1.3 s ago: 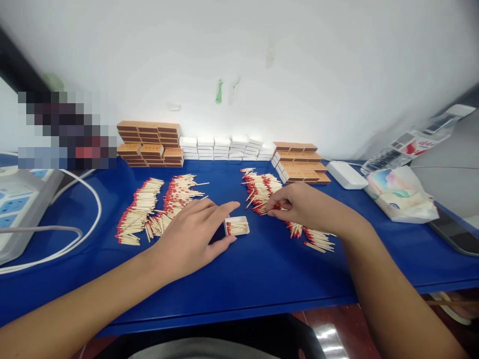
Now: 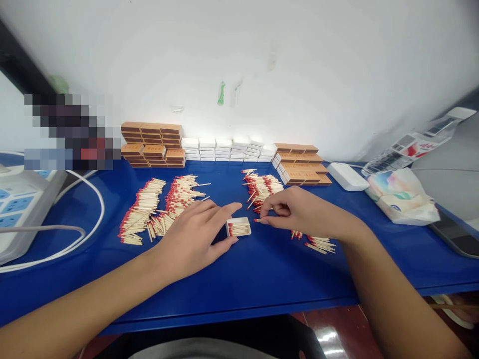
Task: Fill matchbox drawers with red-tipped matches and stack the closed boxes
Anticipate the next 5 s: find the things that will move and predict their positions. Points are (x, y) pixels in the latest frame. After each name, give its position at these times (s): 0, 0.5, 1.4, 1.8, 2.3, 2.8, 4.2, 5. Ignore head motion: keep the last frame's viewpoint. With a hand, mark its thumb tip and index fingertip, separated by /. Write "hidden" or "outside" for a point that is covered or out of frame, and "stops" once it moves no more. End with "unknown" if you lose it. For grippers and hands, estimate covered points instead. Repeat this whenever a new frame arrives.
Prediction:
red-tipped match: (259, 220) (256, 207) hidden hidden hidden hidden hidden hidden
right hand: (263, 220)/(266, 225) (255, 210)/(254, 216) (269, 214)/(266, 216) (267, 214)/(262, 216) (267, 214)/(261, 215) (267, 214)/(264, 217) (268, 212)/(266, 214) (264, 213)/(271, 220)

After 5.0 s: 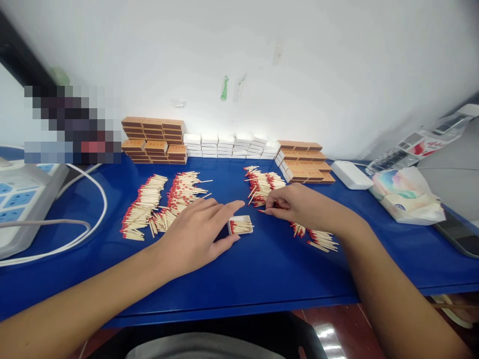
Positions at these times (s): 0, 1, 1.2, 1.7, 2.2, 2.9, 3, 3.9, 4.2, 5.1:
red-tipped match: (263, 211) (244, 226) (242, 226) hidden hidden hidden hidden hidden hidden hidden
right hand: (266, 210)/(273, 217) (255, 224)/(256, 226) (254, 225)/(252, 228) (251, 229)/(253, 231) (246, 224)/(250, 226) (252, 223)/(256, 227) (251, 224)/(255, 227) (249, 230)/(254, 235) (251, 226)/(249, 228) (241, 231)/(243, 232)

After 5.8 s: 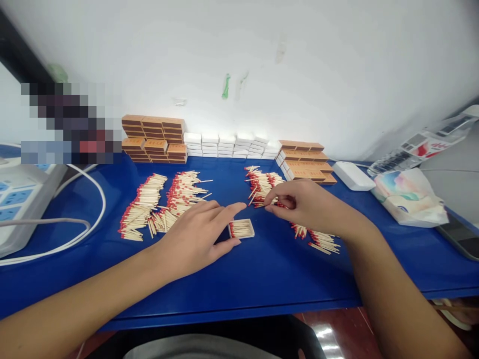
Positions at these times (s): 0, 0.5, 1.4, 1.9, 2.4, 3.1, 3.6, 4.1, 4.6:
white matchbox drawer: (241, 229) (241, 228) (237, 219) (237, 221) (237, 222) stops
red-tipped match: hidden (260, 205) (259, 220) (260, 220) (260, 220) (258, 221) (257, 221) hidden hidden
red-tipped match: hidden hidden hidden (264, 213) (264, 216) (241, 222) hidden hidden hidden
left hand: (236, 237)/(245, 206) (237, 236)/(245, 205) (231, 225)/(236, 198) (233, 226)/(238, 199) (233, 228)/(238, 200) (236, 229)/(243, 200) stops
right hand: (268, 207)/(264, 209) (272, 205)/(270, 208) (267, 216)/(269, 221) (270, 216)/(271, 220) (270, 216)/(274, 222) (246, 224)/(248, 229) (264, 220)/(268, 223) (269, 211)/(268, 211) (268, 216)/(272, 220)

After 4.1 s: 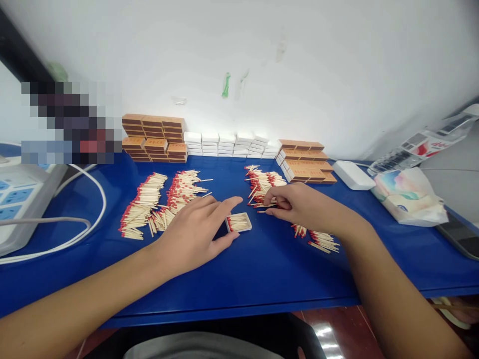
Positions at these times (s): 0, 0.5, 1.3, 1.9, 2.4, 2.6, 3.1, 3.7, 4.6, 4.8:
red-tipped match: (263, 210) (262, 213) (262, 216) (246, 219) hidden hidden hidden hidden hidden hidden
red-tipped match: hidden hidden hidden hidden hidden (261, 209) (260, 210) (259, 215) (244, 220) hidden
right hand: (268, 210)/(268, 210) (268, 215)/(272, 219) (268, 218)/(273, 219) (252, 219)/(255, 223) (254, 215)/(254, 218) (268, 204)/(268, 207) (268, 209)/(271, 214) (262, 214)/(265, 217) (250, 223)/(256, 225) (249, 227)/(249, 228)

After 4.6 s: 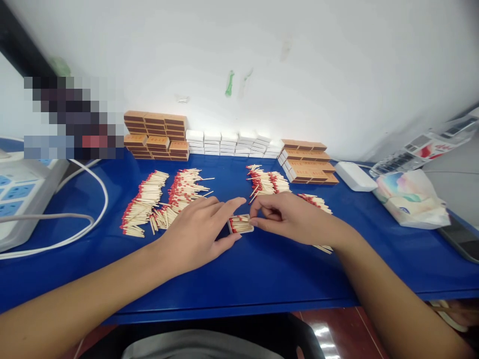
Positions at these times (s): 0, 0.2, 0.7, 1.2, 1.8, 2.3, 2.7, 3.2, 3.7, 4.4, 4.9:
red-tipped match: hidden hidden hidden hidden (253, 200) (253, 200) (240, 214) (241, 217) hidden hidden hidden
right hand: (252, 222)/(257, 224) (250, 226)/(250, 227) (247, 225)/(249, 229) (270, 205)/(271, 210) (257, 199)/(253, 204) (254, 199)/(255, 202) (247, 213)/(247, 216) (252, 219)/(251, 221) (246, 229)/(242, 230) (241, 227)/(240, 232) (275, 206)/(278, 210)

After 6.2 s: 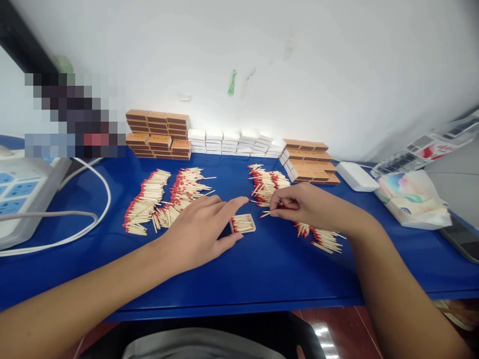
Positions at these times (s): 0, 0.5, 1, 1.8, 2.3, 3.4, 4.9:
red-tipped match: (266, 214) (265, 215) (249, 219) hidden hidden hidden hidden
right hand: (270, 213)/(275, 217) (269, 214)/(273, 219) (253, 219)/(260, 223) (270, 205)/(270, 210) (265, 208)/(268, 213) (266, 204)/(267, 208) (251, 206)/(254, 210)

